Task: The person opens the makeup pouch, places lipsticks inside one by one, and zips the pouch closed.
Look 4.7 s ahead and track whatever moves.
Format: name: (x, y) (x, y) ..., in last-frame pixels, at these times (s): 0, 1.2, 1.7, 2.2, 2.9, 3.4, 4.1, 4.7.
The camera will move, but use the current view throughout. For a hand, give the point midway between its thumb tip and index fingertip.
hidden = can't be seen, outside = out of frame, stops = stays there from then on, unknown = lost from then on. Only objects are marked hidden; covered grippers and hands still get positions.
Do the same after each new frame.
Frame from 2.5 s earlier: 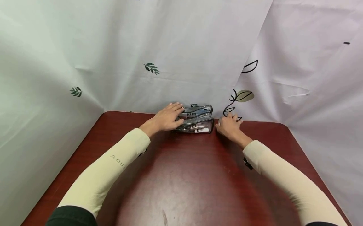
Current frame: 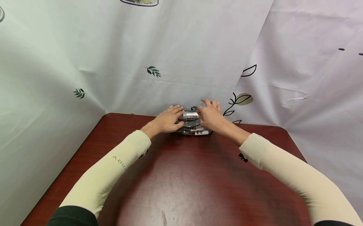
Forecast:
left hand: (181, 117) (182, 116) (202, 112) (203, 112) (203, 113) (203, 113) (204, 114) (191, 116)
right hand: (196, 116) (211, 111) (212, 119) (211, 125) (212, 128) (214, 127) (212, 112) (215, 110)

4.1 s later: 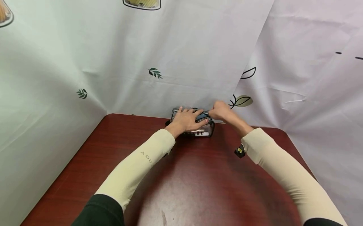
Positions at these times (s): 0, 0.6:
left hand: (204, 115) (191, 117)

